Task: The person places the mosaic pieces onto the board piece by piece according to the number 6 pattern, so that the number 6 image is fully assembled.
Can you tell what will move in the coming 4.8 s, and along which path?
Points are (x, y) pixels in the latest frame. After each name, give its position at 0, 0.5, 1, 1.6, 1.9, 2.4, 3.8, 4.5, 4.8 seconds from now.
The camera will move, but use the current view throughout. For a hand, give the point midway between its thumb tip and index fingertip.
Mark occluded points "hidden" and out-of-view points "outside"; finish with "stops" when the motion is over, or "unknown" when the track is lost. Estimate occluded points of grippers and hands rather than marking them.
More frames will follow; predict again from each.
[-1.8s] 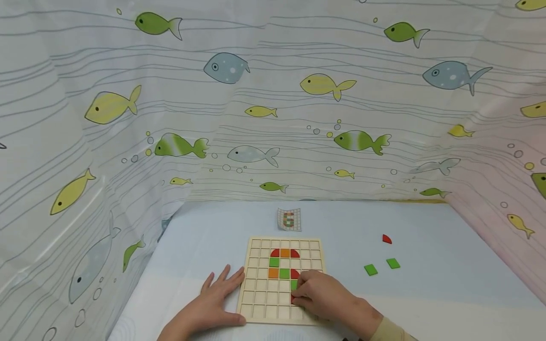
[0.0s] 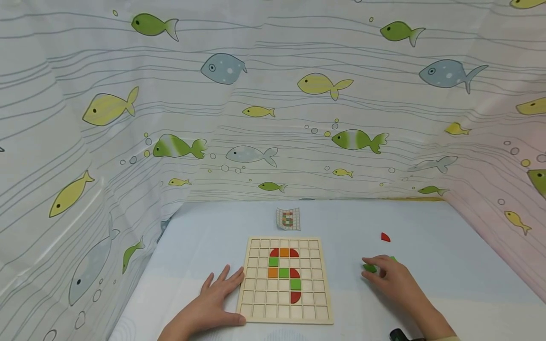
green square tile: (369, 269) (369, 269) (369, 270) (365, 269) (356, 268) (333, 273) (284, 297) stops
right hand: (358, 270) (361, 272) (363, 274) (359, 272) (350, 272) (327, 278) (277, 301) stops

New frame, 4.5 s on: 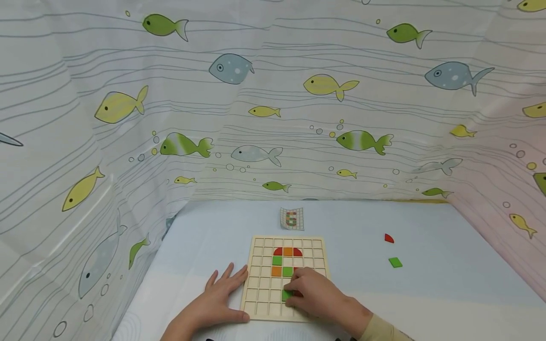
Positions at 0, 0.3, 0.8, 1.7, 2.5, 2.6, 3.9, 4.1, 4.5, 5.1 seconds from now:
right hand: (280, 299) (282, 298) (283, 297) (321, 272) (360, 249) (366, 246) (379, 246) stops

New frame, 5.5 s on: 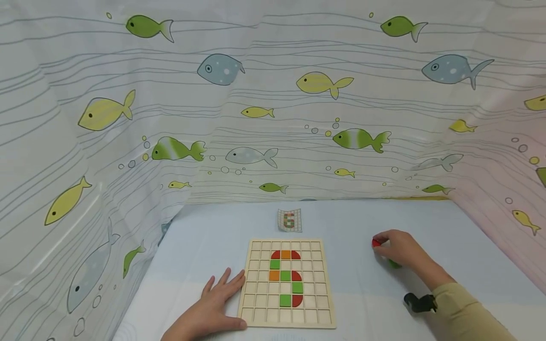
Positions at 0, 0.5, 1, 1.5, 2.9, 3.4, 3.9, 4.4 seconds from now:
red quarter-circle tile: (376, 243) (350, 247) (318, 262) (291, 278) (273, 299) stops
right hand: (371, 248) (345, 250) (312, 265) (283, 283) (264, 305) (268, 303) (295, 285) (327, 276)

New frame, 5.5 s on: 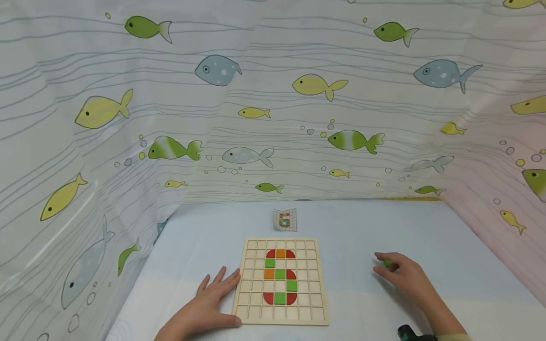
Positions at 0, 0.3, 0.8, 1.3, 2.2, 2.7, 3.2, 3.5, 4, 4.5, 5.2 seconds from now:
green square tile: (388, 262) (388, 261) (388, 262) (388, 263) (367, 262) (336, 270) (313, 275) (301, 278) (286, 281) (276, 284) (270, 284)
right hand: (370, 263) (381, 263) (384, 265) (383, 268) (361, 267) (329, 273) (305, 278) (293, 281) (277, 286) (267, 287) (261, 288)

